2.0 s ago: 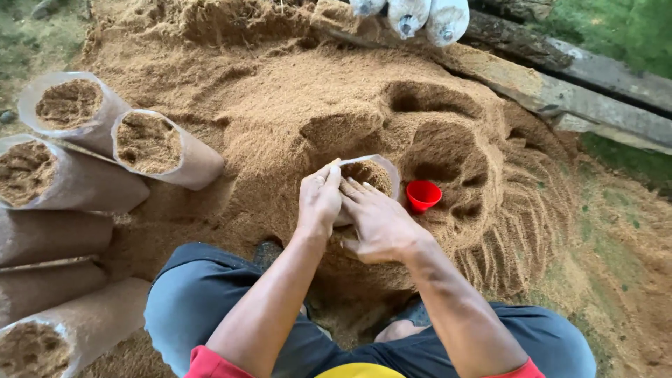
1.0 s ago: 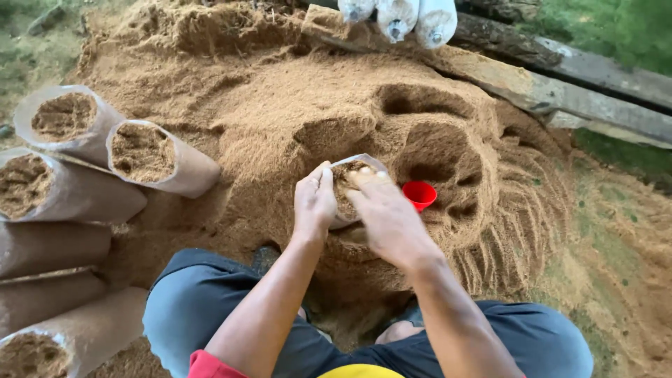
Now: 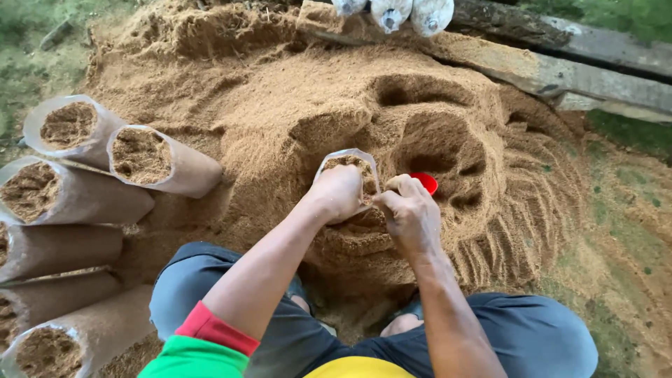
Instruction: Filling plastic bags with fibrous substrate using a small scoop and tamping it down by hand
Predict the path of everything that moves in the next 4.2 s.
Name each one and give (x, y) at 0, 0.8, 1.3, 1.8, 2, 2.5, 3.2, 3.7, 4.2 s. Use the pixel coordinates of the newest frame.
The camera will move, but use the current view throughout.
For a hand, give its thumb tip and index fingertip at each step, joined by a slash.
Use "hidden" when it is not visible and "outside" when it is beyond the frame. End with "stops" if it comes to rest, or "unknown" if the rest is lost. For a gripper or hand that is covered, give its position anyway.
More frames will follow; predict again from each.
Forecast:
small red funnel-shaped scoop: (424, 184) (424, 184) (424, 184) (413, 185) (419, 182) (444, 180) (428, 164) (382, 163) (428, 157)
left hand: (362, 201)/(363, 203) (363, 182)/(365, 185) (331, 190)/(315, 188) (330, 179)/(318, 184) (326, 174)/(322, 186) (332, 178)/(329, 188) (338, 166)/(336, 176) (342, 165)/(339, 175) (335, 169)/(333, 179)
right hand: (374, 200)/(378, 206) (374, 200)/(377, 206) (390, 187)/(404, 181) (414, 186)/(428, 191) (422, 181)/(437, 189) (430, 186)/(452, 174) (427, 173)/(426, 168) (378, 182)/(399, 149) (420, 174)/(446, 158)

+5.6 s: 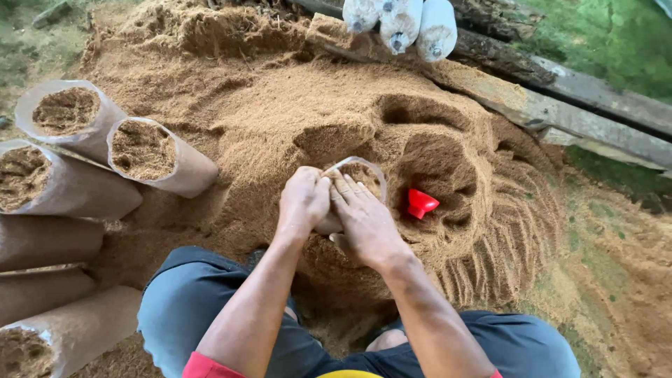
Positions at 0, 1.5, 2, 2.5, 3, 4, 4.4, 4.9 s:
open plastic bag filled with substrate: (354, 187) (244, 175) (107, 231) (103, 195) (105, 189) (236, 191) stops
left hand: (327, 180)/(326, 188) (207, 175)/(221, 181) (77, 246)/(92, 257) (86, 216)/(102, 226) (84, 206)/(103, 221) (110, 197)/(104, 212) (306, 196)/(283, 200) (355, 207)/(340, 200)
right hand: (338, 240)/(337, 188) (290, 180)/(286, 186) (152, 212)/(147, 220) (135, 177)/(134, 181) (139, 170)/(127, 166) (348, 222)/(347, 198) (524, 272)/(533, 255) (515, 356)/(518, 347)

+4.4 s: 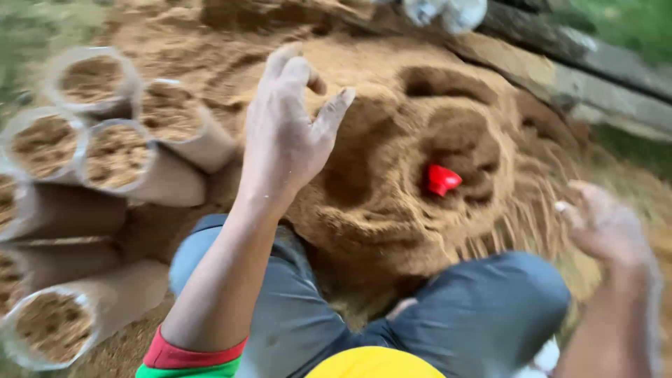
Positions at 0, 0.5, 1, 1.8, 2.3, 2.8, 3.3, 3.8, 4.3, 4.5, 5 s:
empty clear plastic bag: hidden hidden (520, 353) (485, 349) (596, 260) (473, 82) (431, 66) (437, 71) (444, 69) (442, 64) (462, 39)
left hand: (346, 92)/(319, 97) (391, 121)/(375, 113) (396, 124)/(381, 112) (389, 131)/(372, 119) (410, 140)/(394, 126) (482, 89)/(439, 77) (379, 53)/(362, 48) (381, 49)/(358, 38) (391, 45)/(371, 31) (397, 46)/(377, 28) (409, 76)/(421, 7)
right hand: (557, 206)/(568, 190) (520, 291)/(524, 283) (498, 323)/(494, 318) (497, 339)/(493, 334) (645, 277)/(640, 286) (589, 99)/(564, 104) (549, 201)/(550, 199) (516, 318)/(516, 313) (530, 306)/(528, 303) (534, 287)/(532, 285) (589, 181)/(575, 184)

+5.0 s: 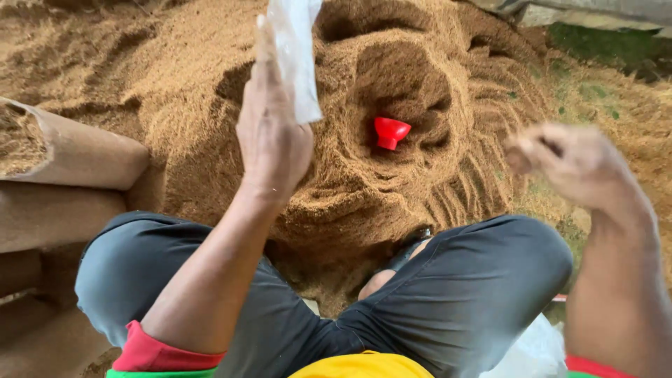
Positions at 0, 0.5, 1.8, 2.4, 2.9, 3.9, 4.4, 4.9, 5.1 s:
empty clear plastic bag: (295, 58) (312, 88) (294, 141) (297, 156) (315, 147) (312, 129) (317, 139) (316, 149) (320, 149)
left hand: (290, 98)/(254, 30) (339, 121)/(308, 55) (267, 124)/(277, 126) (281, 121)/(286, 130) (289, 124)/(294, 115) (283, 131)/(293, 134) (291, 144)/(309, 136) (280, 141)/(283, 136) (293, 145)/(298, 143)
right hand: (521, 149)/(510, 154) (327, 108)/(325, 114) (323, 133)/(310, 130) (318, 141)/(311, 139) (343, 101)/(335, 124) (345, 125)/(349, 103) (336, 122)/(334, 122) (348, 131)/(351, 134) (350, 124)/(351, 128)

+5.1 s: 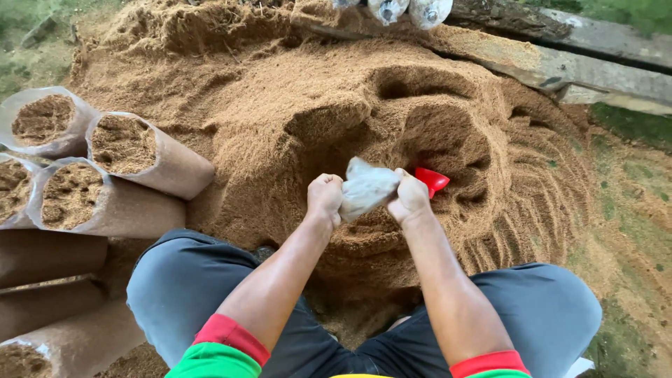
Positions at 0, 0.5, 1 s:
left hand: (341, 183)/(346, 181) (354, 184)/(359, 182) (352, 196)/(355, 176)
right hand: (394, 170)/(395, 174) (398, 160)/(395, 162) (390, 184)/(395, 158)

